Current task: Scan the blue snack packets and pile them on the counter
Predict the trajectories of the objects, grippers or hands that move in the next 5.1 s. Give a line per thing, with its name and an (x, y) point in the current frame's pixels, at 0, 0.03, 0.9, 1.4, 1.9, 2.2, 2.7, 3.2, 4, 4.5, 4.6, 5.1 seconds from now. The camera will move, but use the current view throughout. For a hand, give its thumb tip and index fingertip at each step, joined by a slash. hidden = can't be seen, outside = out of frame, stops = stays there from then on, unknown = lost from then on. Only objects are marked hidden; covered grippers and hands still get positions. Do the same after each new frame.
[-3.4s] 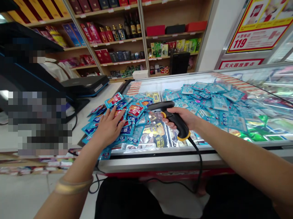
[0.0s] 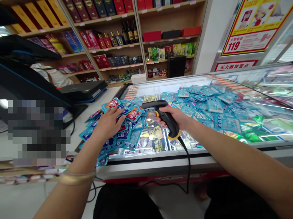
black and yellow barcode scanner: (165, 116) (164, 116) (206, 104) (205, 104) (204, 107) (203, 112) (202, 114) (186, 111) (178, 108) (207, 105) (206, 105) (205, 108)
blue snack packet: (121, 111) (121, 111) (115, 110) (115, 110) (115, 110) (115, 110) (115, 110) (115, 110) hidden hidden hidden hidden
blue snack packet: hidden hidden (182, 109) (180, 107) (167, 109) (166, 111) (166, 112) (142, 97) (112, 109) stops
left hand: (123, 115)/(123, 110) (123, 115)/(123, 110) (185, 120)/(177, 113) (180, 123)/(174, 111) (169, 106)/(161, 103) (169, 105)/(160, 102) (169, 106)/(160, 102) (143, 98)/(138, 96) (140, 108)/(139, 105) (182, 112)/(176, 109) (182, 113)/(176, 107) (169, 106)/(172, 104)
right hand: (158, 110)/(157, 115) (157, 111)/(156, 115) (202, 99)/(198, 101) (200, 99)/(196, 101) (200, 102)/(195, 106) (197, 108)/(193, 111) (195, 109)/(193, 114) (180, 106)/(178, 110) (171, 102)/(169, 105) (203, 100)/(199, 102) (201, 100)/(198, 103) (199, 103)/(195, 107)

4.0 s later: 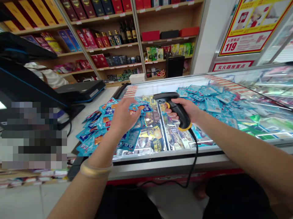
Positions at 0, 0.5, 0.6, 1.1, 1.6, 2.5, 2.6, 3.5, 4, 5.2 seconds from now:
black and yellow barcode scanner: (176, 108) (206, 105) (204, 105) (203, 108) (202, 111) (164, 112) (165, 112) (204, 102) (203, 104) (194, 110)
blue snack packet: hidden hidden (170, 101) (171, 101) (172, 102) (112, 108) stops
blue snack packet: hidden hidden hidden hidden hidden hidden hidden (180, 100) (175, 111) (160, 96)
left hand: (138, 109)/(138, 105) (180, 112)/(175, 109) (180, 113)/(175, 107) (168, 106)/(170, 104) (168, 106)/(167, 103) (139, 112)/(141, 111) (140, 109)/(141, 108) (174, 101)/(174, 99) (173, 117)/(168, 110) (158, 98)/(159, 98)
right hand: (170, 102)/(168, 105) (201, 100)/(197, 103) (199, 100)/(196, 103) (197, 103)/(194, 107) (194, 106)/(193, 110) (158, 108)/(158, 111) (159, 107)/(158, 111) (198, 96)/(196, 99) (197, 98)/(194, 101) (189, 105)/(186, 108)

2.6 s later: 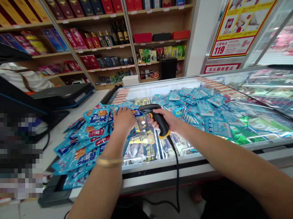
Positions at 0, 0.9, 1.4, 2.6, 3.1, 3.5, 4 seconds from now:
black and yellow barcode scanner: (157, 117) (197, 106) (195, 108) (186, 115) (159, 125) (176, 112) (199, 108)
blue snack packet: hidden (173, 103) (167, 116) (151, 101) (113, 109) (99, 116) (99, 116)
left hand: (131, 114)/(132, 113) (167, 104)/(167, 103) (166, 122)/(161, 115) (150, 102)/(152, 102) (124, 113)/(125, 113) (140, 106)/(142, 102) (176, 106)/(165, 107)
right hand: (151, 112)/(150, 116) (190, 100)/(188, 102) (189, 102)/(187, 105) (182, 109)/(178, 113) (152, 119)/(152, 124) (168, 106)/(167, 110) (193, 102)/(191, 105)

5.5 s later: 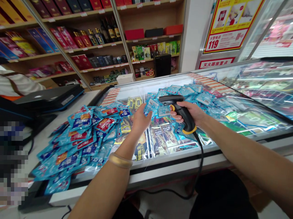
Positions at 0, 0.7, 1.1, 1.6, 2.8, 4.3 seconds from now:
black and yellow barcode scanner: (182, 111) (150, 121) (162, 113) (190, 105) (185, 112) (187, 115)
blue snack packet: (152, 108) (86, 115) (85, 122) (85, 122) (85, 122) hidden
blue snack packet: hidden hidden hidden (157, 102) (154, 102) (85, 124)
left hand: (150, 111)/(149, 106) (105, 117)/(108, 112) (124, 109)/(123, 103) (165, 107)/(155, 107) (152, 104)/(155, 102) (150, 115)/(151, 107)
right hand: (175, 105)/(173, 109) (142, 116)/(142, 121) (155, 107)/(154, 111) (185, 100)/(182, 102) (177, 107)/(176, 111) (181, 108)/(178, 111)

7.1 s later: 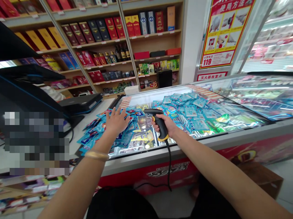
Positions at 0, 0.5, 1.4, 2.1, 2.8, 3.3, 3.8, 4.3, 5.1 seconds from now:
black and yellow barcode scanner: (159, 121) (211, 116) (207, 122) (197, 122) (167, 123) (205, 115) (216, 117) (213, 118) (212, 118)
blue snack packet: (120, 114) (127, 116) hidden hidden hidden hidden hidden hidden hidden
blue snack packet: hidden hidden (175, 113) (167, 113) (135, 116) (135, 119) stops
blue snack packet: hidden hidden hidden hidden hidden hidden (187, 111) (182, 106) (181, 106)
left hand: (128, 117)/(125, 110) (187, 118)/(185, 111) (174, 116)/(170, 111) (168, 114)/(169, 109) (138, 122)/(141, 121) (171, 114)/(170, 110) (189, 113)/(181, 114) (180, 107)/(178, 108) (178, 107)/(176, 108)
right hand: (154, 116)/(153, 119) (207, 111)/(205, 113) (202, 116)/(199, 118) (192, 116)/(190, 118) (162, 118)/(162, 121) (201, 109)/(198, 111) (211, 110)/(208, 112) (208, 112)/(206, 115) (207, 113)/(205, 115)

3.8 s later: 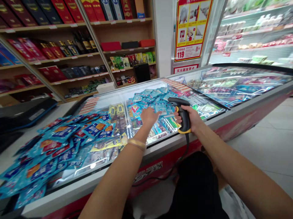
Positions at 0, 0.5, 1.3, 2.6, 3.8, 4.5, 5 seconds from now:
black and yellow barcode scanner: (184, 113) (181, 115) (180, 115) (152, 115) (172, 110) (150, 108) (149, 109)
blue snack packet: (159, 108) (153, 105) (150, 104) (68, 130) stops
blue snack packet: hidden hidden hidden hidden (152, 111) (138, 106) (124, 111)
left hand: (161, 111)/(154, 112) (151, 106)/(150, 107) (148, 106)/(146, 107) (119, 120)/(120, 112) (159, 125)/(156, 114) (141, 107)/(135, 106) (120, 111)/(118, 110)
right hand: (179, 106)/(177, 109) (176, 109)/(175, 112) (176, 110)/(174, 112) (147, 111)/(145, 114) (168, 105)/(167, 107) (146, 102)/(145, 104) (145, 104)/(142, 106)

